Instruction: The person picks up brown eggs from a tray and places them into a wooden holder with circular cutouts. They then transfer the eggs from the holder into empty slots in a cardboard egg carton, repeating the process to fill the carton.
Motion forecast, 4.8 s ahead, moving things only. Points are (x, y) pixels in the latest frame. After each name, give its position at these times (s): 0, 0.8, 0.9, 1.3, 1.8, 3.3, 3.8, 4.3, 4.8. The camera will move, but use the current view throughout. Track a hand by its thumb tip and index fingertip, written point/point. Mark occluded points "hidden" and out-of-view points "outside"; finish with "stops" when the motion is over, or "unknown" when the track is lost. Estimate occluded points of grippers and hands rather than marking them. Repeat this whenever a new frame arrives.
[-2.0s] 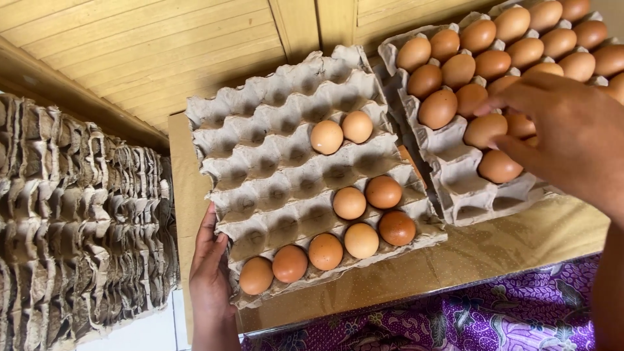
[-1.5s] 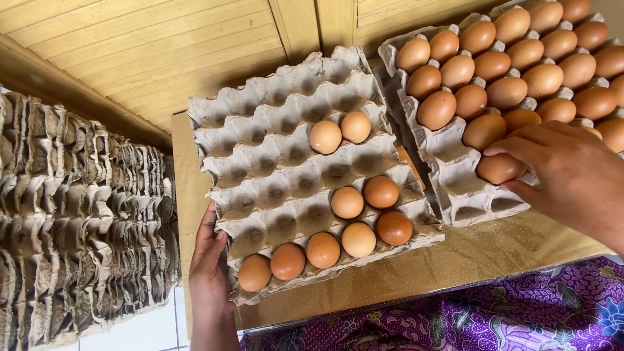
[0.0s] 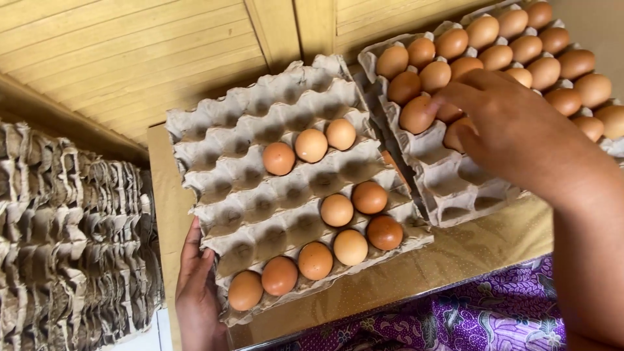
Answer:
brown egg: (459, 135) (414, 129) (351, 138) (241, 173) (245, 170) stops
pale brown egg: (508, 155) (508, 155) (508, 155) (508, 155) (508, 155) (193, 189) (206, 188) (213, 183) (213, 183)
right hand: (451, 132)/(428, 115) (424, 155)/(404, 112) (364, 170)/(340, 128) (263, 177)/(228, 167) (301, 157)/(242, 140) (203, 200)/(174, 180) (216, 197)/(191, 184) (480, 133)/(485, 87) (531, 145)/(566, 115)

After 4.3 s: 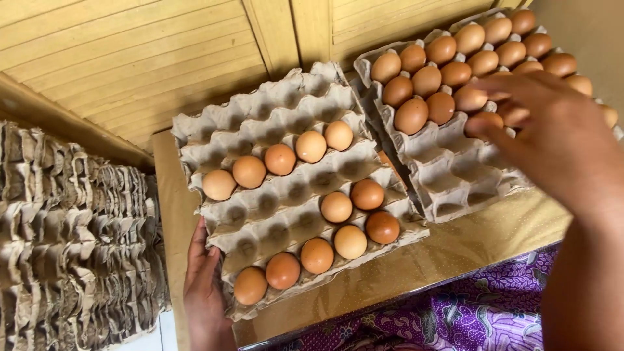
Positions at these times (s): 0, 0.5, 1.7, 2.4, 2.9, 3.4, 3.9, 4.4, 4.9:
light brown egg: (531, 137) (535, 134) (353, 160) stops
brown egg: (562, 129) (562, 129) (562, 129) (562, 126) (342, 169) (317, 176) stops
light brown egg: (608, 116) (608, 116) (608, 116) hidden hidden hidden hidden hidden (583, 92)
right hand: (469, 130)/(472, 88) (519, 143)/(550, 114) (346, 171)/(359, 143) (545, 137)/(569, 112) (348, 188)/(335, 155) (329, 188)/(307, 177) (335, 182)/(308, 177) (571, 108)/(595, 79) (560, 100)/(557, 113)

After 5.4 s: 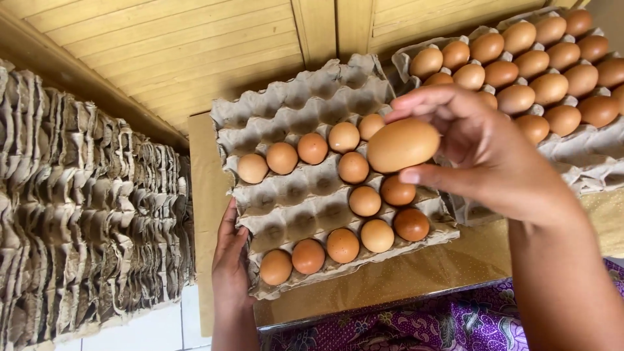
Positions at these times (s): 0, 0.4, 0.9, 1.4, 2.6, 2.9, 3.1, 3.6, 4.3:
light brown egg: (403, 144) (324, 175) stops
reddish brown egg: (531, 129) (531, 129) (531, 129) (527, 127) hidden hidden (289, 188) stops
brown egg: (563, 120) (563, 120) (563, 120) (563, 120) (563, 120) (563, 120) (563, 120) (557, 115) (260, 205)
right hand: (408, 176)/(397, 112) (333, 197)/(308, 167) (331, 198)/(308, 169) (513, 127)/(543, 105) (296, 201)/(268, 191) (297, 203)/(273, 196) (419, 147)/(410, 125) (542, 125)/(566, 108) (267, 225)/(243, 201)

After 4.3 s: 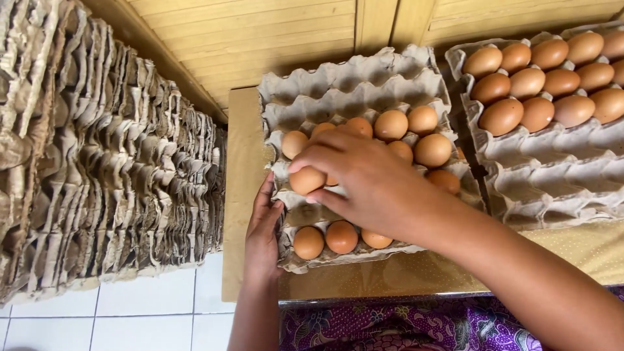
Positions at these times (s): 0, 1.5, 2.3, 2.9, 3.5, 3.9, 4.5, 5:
grey cardboard egg tray: (365, 162) (361, 166) (424, 143) (618, 119) (618, 114) outside (622, 107) (622, 104)
light brown egg with white speck: (391, 125) (391, 125) (477, 87) outside outside outside outside outside
reddish brown egg: (359, 129) (359, 129) (435, 95) outside outside outside outside outside
brown egg: (325, 132) (325, 132) (388, 102) (585, 77) (590, 76) (604, 72) (599, 67) (598, 67)
pale brown egg: (294, 143) (294, 143) (342, 114) (535, 87) (541, 85) (556, 81) (552, 76) (551, 76)
light brown egg: (433, 150) (433, 150) (519, 127) outside outside outside outside outside
brown egg: (400, 152) (400, 152) (482, 132) outside outside outside outside outside
light brown egg: (365, 163) (365, 163) (443, 139) outside outside outside outside outside
reddish brown egg: (329, 170) (329, 170) (389, 150) (583, 121) (591, 117) (606, 113) (602, 107) (601, 105)
brown egg: (307, 179) (296, 178) (340, 161) (534, 129) (548, 124) (565, 119) (564, 112) (567, 110)
left hand: (279, 203)/(272, 173) (280, 202)/(269, 175) (325, 195)/(302, 158) (513, 156)/(484, 124) (559, 144)/(503, 117) outside/(510, 111) (602, 102)/(507, 109) (569, 111)/(500, 112)
right hand: (315, 199)/(296, 172) (478, 147)/(473, 113) outside/(600, 79) outside outside outside outside outside

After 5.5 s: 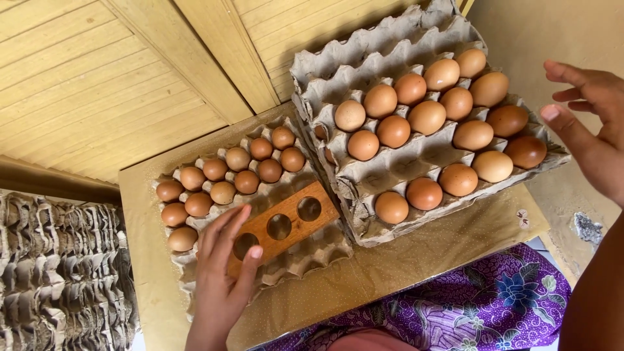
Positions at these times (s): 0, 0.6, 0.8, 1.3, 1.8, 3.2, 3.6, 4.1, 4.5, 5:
brown egg: (363, 145) (363, 145) (363, 145) (362, 149) (324, 213) (261, 215) (267, 216) stops
left hand: (258, 249)/(246, 208) (260, 280)/(218, 232) (257, 278)/(217, 232) (253, 277)/(221, 236) (255, 277)/(220, 236) (262, 232)/(237, 198) (254, 232)/(246, 198) (261, 233)/(249, 207) (265, 238)/(241, 207) (263, 235)/(248, 204)
right hand: (548, 107)/(551, 61) (375, 170)/(366, 124) (367, 167)/(361, 125) (370, 163)/(360, 131) (331, 237)/(328, 189) (270, 225)/(269, 194) (280, 233)/(281, 201) (280, 232)/(277, 198) (276, 230)/(274, 201) (283, 232)/(283, 207)

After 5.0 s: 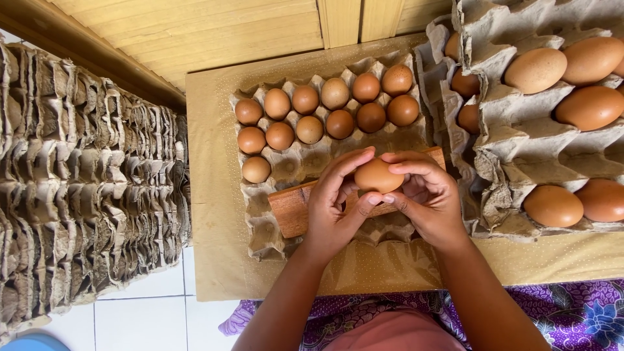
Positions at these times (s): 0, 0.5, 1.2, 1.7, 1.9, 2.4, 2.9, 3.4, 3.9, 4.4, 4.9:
left hand: (379, 195)/(368, 153) (377, 198)/(361, 161) (371, 199)/(360, 153) (378, 192)/(363, 151) (377, 196)/(355, 154) (378, 198)/(355, 150) (384, 198)/(366, 151) (376, 198)/(350, 157) (371, 203)/(356, 157) (378, 201)/(359, 151) (377, 197)/(365, 158)
right hand: (387, 196)/(396, 166) (386, 198)/(390, 155) (384, 193)/(392, 161) (381, 196)/(390, 159) (387, 192)/(387, 155) (382, 188)/(383, 157) (383, 197)/(399, 162) (380, 200)/(386, 150) (370, 196)/(375, 158) (380, 197)/(391, 158) (379, 201)/(392, 159)

